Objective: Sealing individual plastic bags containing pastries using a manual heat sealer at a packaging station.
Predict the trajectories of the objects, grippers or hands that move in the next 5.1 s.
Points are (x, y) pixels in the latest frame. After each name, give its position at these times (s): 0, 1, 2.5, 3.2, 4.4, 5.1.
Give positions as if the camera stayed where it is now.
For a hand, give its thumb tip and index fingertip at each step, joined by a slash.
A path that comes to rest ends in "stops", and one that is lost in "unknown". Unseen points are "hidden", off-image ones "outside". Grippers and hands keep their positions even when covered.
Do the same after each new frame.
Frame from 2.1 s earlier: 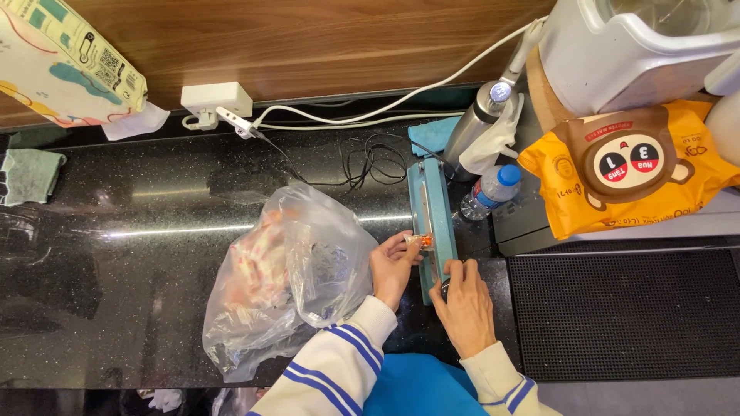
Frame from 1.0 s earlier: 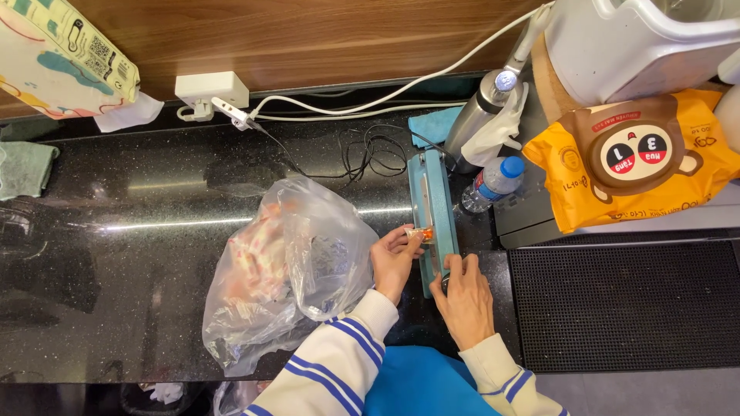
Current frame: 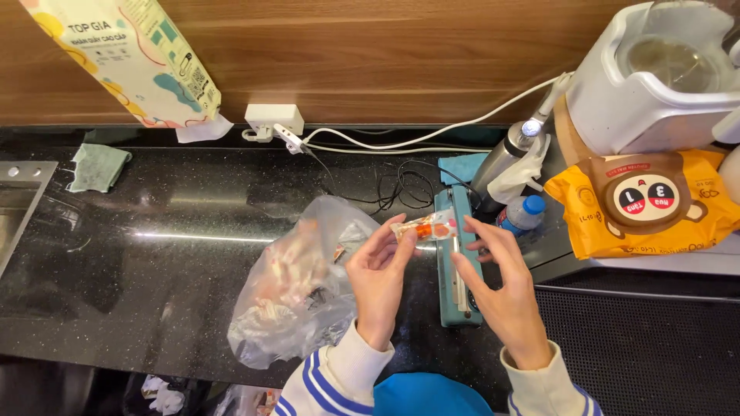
small wrapped pastry packet: (424, 228) (442, 242) (441, 248) (443, 248) (452, 252) (451, 251)
left hand: (414, 234)/(405, 216) (430, 253)/(418, 225) (427, 259)/(416, 230) (429, 259)/(417, 232) (440, 261)/(430, 235) (437, 260)/(428, 237)
right hand: (457, 258)/(463, 219) (481, 262)/(487, 233) (474, 265)/(475, 245) (474, 267)/(475, 255) (479, 266)/(481, 247) (481, 266)/(487, 250)

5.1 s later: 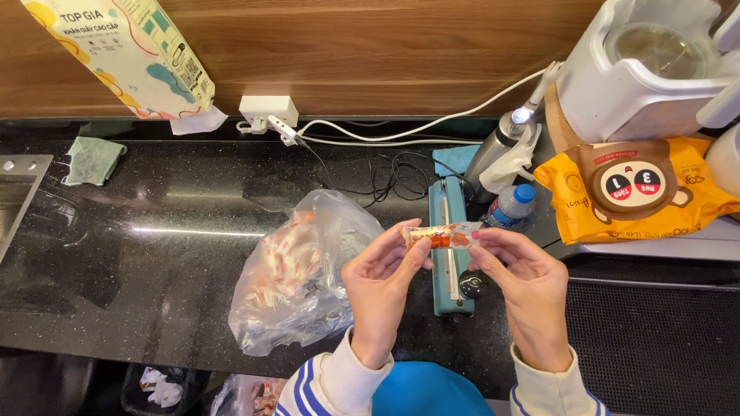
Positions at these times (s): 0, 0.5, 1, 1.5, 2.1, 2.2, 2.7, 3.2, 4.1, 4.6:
small wrapped pastry packet: (442, 236) (457, 253) (449, 272) (342, 330) outside hidden hidden hidden hidden hidden
small wrapped pastry packet: hidden hidden hidden hidden hidden hidden hidden hidden (340, 295) (411, 310)
large clear plastic bag of pastries: (298, 272) (298, 272) (298, 272) (298, 272) (298, 272) (298, 272) (298, 272) (318, 256) (319, 269) (319, 269)
left hand: (427, 244)/(419, 222) (439, 292)/(458, 285) (430, 304)/(449, 299) (279, 392)/(271, 381) outside outside outside (283, 322)/(285, 314) (297, 323)/(279, 300) (418, 298)/(415, 290)
right hand: (472, 251)/(478, 235) (490, 241)/(468, 224) (459, 253)/(457, 241) (346, 309)/(347, 306) outside outside (258, 406)/outside (337, 268)/(327, 258) (355, 306)/(341, 297) (423, 306)/(418, 284)

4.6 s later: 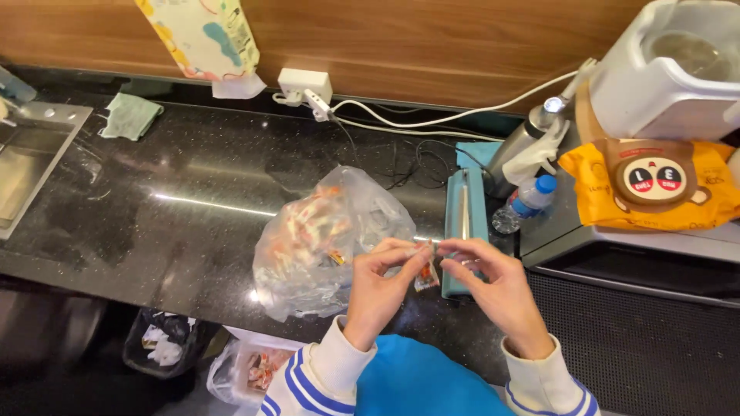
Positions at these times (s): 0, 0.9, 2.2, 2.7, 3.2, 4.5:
small wrapped pastry packet: (425, 267) (461, 244) (451, 231) stops
left hand: (434, 256)/(432, 248) (472, 250)/(471, 242) (458, 228)/(454, 211) stops
right hand: (438, 265)/(435, 245) (466, 230)/(467, 229) (470, 257)/(476, 261) stops

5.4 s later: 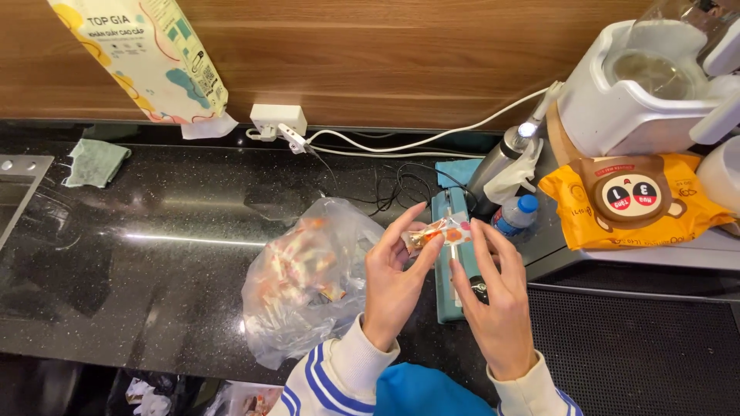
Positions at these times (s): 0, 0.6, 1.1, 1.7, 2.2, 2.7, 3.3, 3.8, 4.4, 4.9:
small wrapped pastry packet: (437, 233) (438, 248) (434, 248) (432, 246) (438, 250) (432, 248) (434, 249) (442, 249) (433, 257) (437, 262)
left hand: (440, 240)/(426, 206) (441, 257)/(425, 217) (438, 257)/(423, 217) (434, 255)/(419, 217) (446, 264)/(426, 219) (436, 258)/(413, 214) (438, 260)/(416, 216) (445, 257)/(425, 220) (436, 255)/(416, 239) (444, 261)/(426, 245)
right hand: (455, 265)/(471, 224) (462, 277)/(474, 237) (458, 280)/(473, 240) (458, 280)/(468, 241) (470, 266)/(471, 239) (459, 265)/(458, 249) (458, 268)/(459, 249) (465, 260)/(466, 254) (455, 278)/(469, 272) (462, 286)/(467, 285)

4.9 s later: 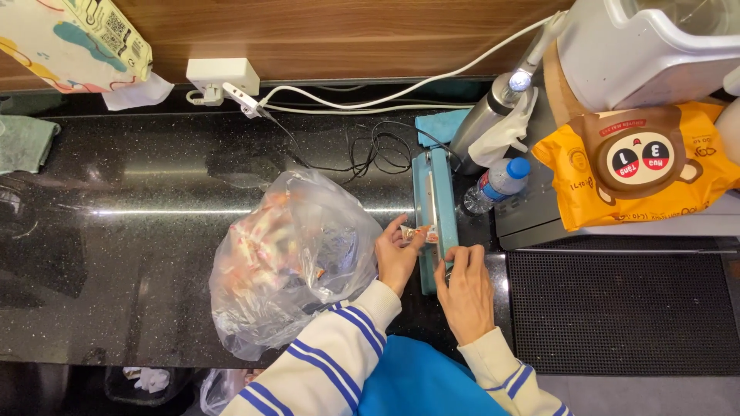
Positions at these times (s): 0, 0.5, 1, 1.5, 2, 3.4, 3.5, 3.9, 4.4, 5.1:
small wrapped pastry packet: (419, 235) (420, 235) (419, 235) (419, 235) (419, 234) (414, 243) (414, 245) (414, 249) stops
left hand: (426, 234)/(406, 216) (429, 235)/(410, 217) (428, 235)/(409, 216) (428, 236)/(410, 216) (428, 235)/(410, 216) (415, 254)/(386, 205) (416, 256)/(385, 207) (416, 263)/(386, 211) stops
right hand: (445, 264)/(451, 264) (444, 265)/(449, 267) (443, 266)/(447, 269) (442, 266)/(446, 270) (442, 266)/(447, 270) (464, 273)/(463, 235) (466, 277)/(466, 238) (455, 284)/(466, 236) (465, 278)/(463, 241) (459, 280)/(466, 231)

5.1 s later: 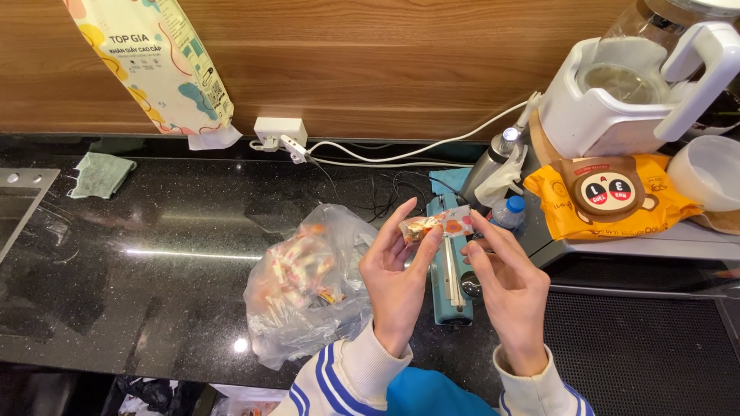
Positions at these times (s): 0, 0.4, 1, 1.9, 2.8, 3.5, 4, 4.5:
small wrapped pastry packet: (437, 225) (437, 227) (438, 226) (285, 377) hidden hidden hidden hidden
large clear plastic bag of pastries: (309, 284) (309, 284) (309, 284) (309, 284) (309, 284) (309, 284) (323, 274) (326, 273)
small wrapped pastry packet: (327, 297) (327, 297) (327, 297) (327, 297) (327, 297) (327, 297) (327, 297) (345, 293)
left hand: (438, 232)/(416, 200) (440, 234)/(416, 201) (443, 238)/(415, 200) (280, 386)/(277, 378) outside outside (333, 335)/(325, 329) (325, 333)/(326, 329)
right hand: (470, 247)/(475, 214) (480, 244)/(474, 221) (470, 245)/(470, 229) (295, 360)/(280, 357) outside outside (346, 295)/(348, 291) (333, 304)/(347, 284)

